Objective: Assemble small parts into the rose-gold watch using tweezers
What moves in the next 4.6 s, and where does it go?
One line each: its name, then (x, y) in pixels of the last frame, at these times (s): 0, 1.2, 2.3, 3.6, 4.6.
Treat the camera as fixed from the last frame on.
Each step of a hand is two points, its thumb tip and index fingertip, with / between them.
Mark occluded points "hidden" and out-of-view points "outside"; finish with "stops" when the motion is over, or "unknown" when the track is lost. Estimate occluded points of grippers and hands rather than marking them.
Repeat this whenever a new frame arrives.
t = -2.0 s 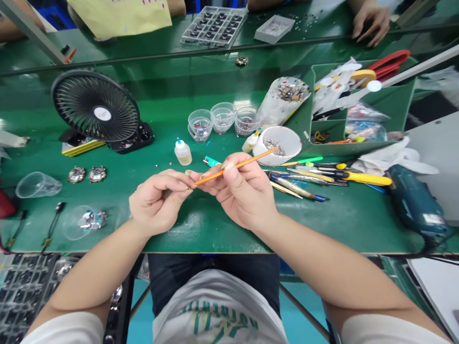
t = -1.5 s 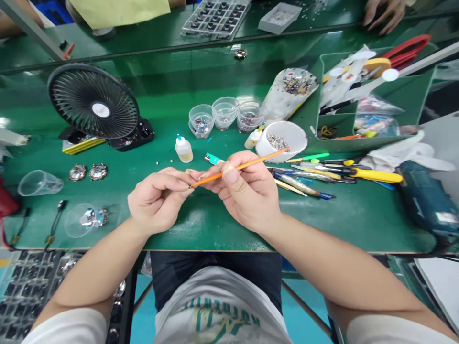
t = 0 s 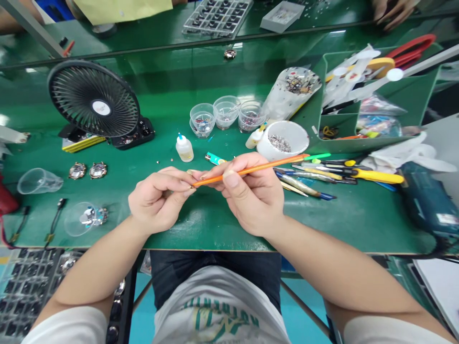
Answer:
orange stick tool: (250, 170) (251, 171) (293, 141) (290, 145) (290, 145)
tiny watch crown with stem: (192, 188) (193, 187) (158, 153) (196, 186) (199, 190)
left hand: (192, 190)/(189, 190) (192, 190)/(189, 189) (152, 161)/(148, 161) (191, 185)/(189, 189) (196, 187)/(193, 189)
right hand: (225, 172)/(232, 172) (226, 173)/(231, 171) (305, 146)/(294, 126) (201, 175)/(206, 173) (196, 182)/(193, 184)

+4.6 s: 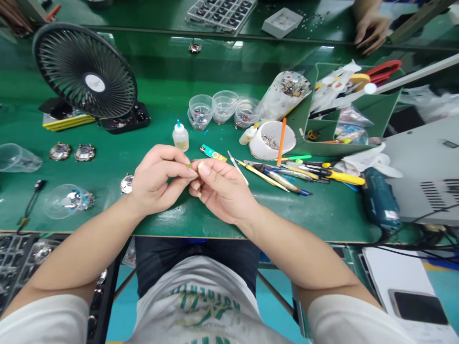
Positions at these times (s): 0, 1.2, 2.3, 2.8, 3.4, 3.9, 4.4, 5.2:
rose-gold watch case: (128, 183) (128, 183) (128, 183) (128, 183) (127, 178) (151, 167) (184, 151) (188, 158)
tiny watch crown with stem: (198, 175) (196, 178) (193, 175) (191, 175) (195, 161) (198, 163) (204, 156) (203, 164)
left hand: (194, 173)/(192, 174) (191, 176)/(191, 179) (189, 174)/(187, 176) (190, 174)/(189, 175) (133, 177)/(122, 166) (168, 164)/(153, 160) (192, 165)/(194, 132) (198, 171)/(205, 140)
right hand: (198, 164)/(192, 168) (197, 171)/(194, 173) (195, 174)/(191, 169) (191, 173)/(190, 169) (195, 165)/(208, 157) (202, 167)/(210, 159) (205, 161)/(212, 156) (202, 169)/(209, 165)

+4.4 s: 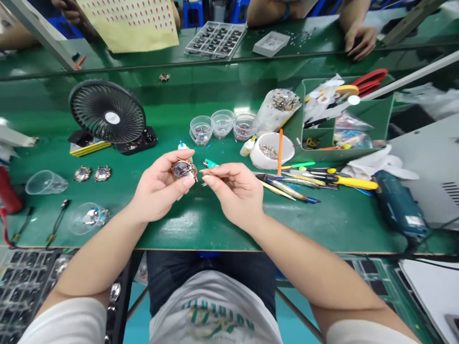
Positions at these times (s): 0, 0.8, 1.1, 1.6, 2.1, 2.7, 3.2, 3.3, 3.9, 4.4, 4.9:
rose-gold watch case: (184, 171) (188, 177) (187, 177) (185, 178) (186, 180) (192, 171) (196, 191) stops
left hand: (192, 182)/(192, 154) (197, 187)/(201, 161) (196, 187)/(198, 158) (193, 186)/(202, 158) (195, 187)/(205, 164) (199, 184)/(194, 150) (210, 213)/(207, 177) (211, 215)/(206, 181) (213, 220)/(204, 180) (210, 211)/(204, 176) (209, 211)/(203, 177)
right hand: (202, 178)/(209, 173) (201, 185)/(206, 181) (200, 184)/(203, 180) (198, 184)/(199, 183) (192, 186)/(201, 182) (199, 177)/(199, 164) (198, 182)/(204, 183) (197, 186)/(202, 183) (199, 186)/(204, 184) (200, 185)/(197, 178) (200, 186)/(197, 179)

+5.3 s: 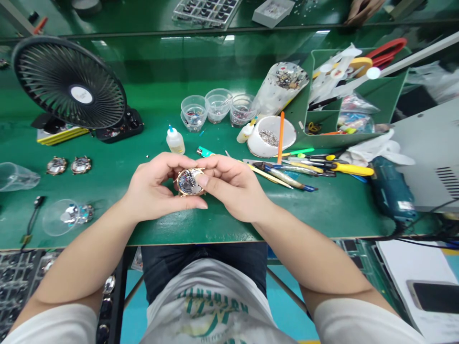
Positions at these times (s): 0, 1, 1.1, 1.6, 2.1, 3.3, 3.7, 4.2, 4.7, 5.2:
rose-gold watch case: (190, 182) (189, 184) (189, 184) (186, 192) (189, 154) (159, 150) (177, 182) (186, 196) (190, 203) (186, 200)
left hand: (206, 207)/(197, 168) (205, 211)/(194, 170) (205, 210)/(194, 170) (192, 214)/(200, 180) (193, 166)/(186, 141) (175, 170)/(163, 130) (179, 195)/(188, 173) (186, 204)/(200, 187) (188, 214)/(203, 195) (185, 212)/(200, 188)
right hand: (193, 179)/(191, 170) (191, 181)/(191, 171) (191, 180)/(191, 172) (182, 187)/(199, 184) (187, 150)/(201, 164) (198, 172)/(199, 173) (204, 163)/(193, 150) (200, 168)/(198, 162) (203, 172)/(199, 169) (212, 144)/(216, 158)

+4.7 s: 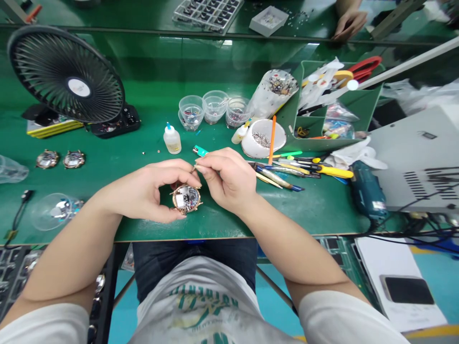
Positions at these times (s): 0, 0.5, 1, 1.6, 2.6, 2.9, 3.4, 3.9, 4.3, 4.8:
rose-gold watch case: (186, 198) (183, 194) (177, 186) (143, 194) (143, 212) (141, 214) (141, 215) (142, 216) (139, 218) (142, 206)
black tweezers: hidden hidden hidden hidden hidden hidden hidden (217, 199) (232, 217) (196, 232)
thin metal pin tool: (194, 168) (191, 162) (182, 152) (151, 173) (146, 177) stops
left hand: (183, 208)/(199, 190) (181, 206)/(196, 183) (178, 200)/(190, 175) (146, 206)/(149, 188) (148, 224)/(143, 198) (147, 226)/(144, 201) (146, 228)/(145, 203) (145, 228)/(145, 203) (146, 232)/(144, 200) (151, 219)/(148, 190)
right hand: (199, 168)/(196, 165) (210, 141)/(212, 155) (210, 141)/(207, 150) (176, 179)/(181, 179) (182, 203)/(181, 208) (184, 203)/(183, 207) (183, 205)/(183, 210) (207, 207)/(213, 188) (227, 219)/(219, 211) (193, 216)/(179, 204)

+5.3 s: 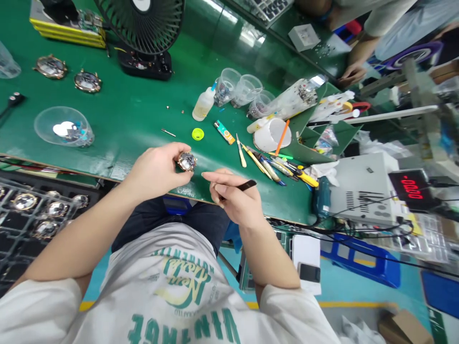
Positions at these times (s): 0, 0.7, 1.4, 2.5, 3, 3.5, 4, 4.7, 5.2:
rose-gold watch case: (186, 161) (194, 170) (203, 180) (201, 177) (194, 180) (186, 183) (179, 186) (181, 187) (181, 189)
black tweezers: (239, 189) (192, 220) (225, 227) (186, 210) (187, 210) (187, 209) (210, 219) stops
left hand: (189, 173)/(190, 153) (199, 190)/(206, 181) (204, 195)/(208, 180) (199, 190)/(206, 183) unknown
right hand: (214, 184)/(199, 177) (191, 190)/(178, 184) (195, 223)/(194, 212) (180, 206)/(173, 205) (181, 206)/(170, 206) (182, 211)/(176, 216) (193, 215)/(192, 210) (192, 212)/(189, 207) (191, 213)/(187, 207)

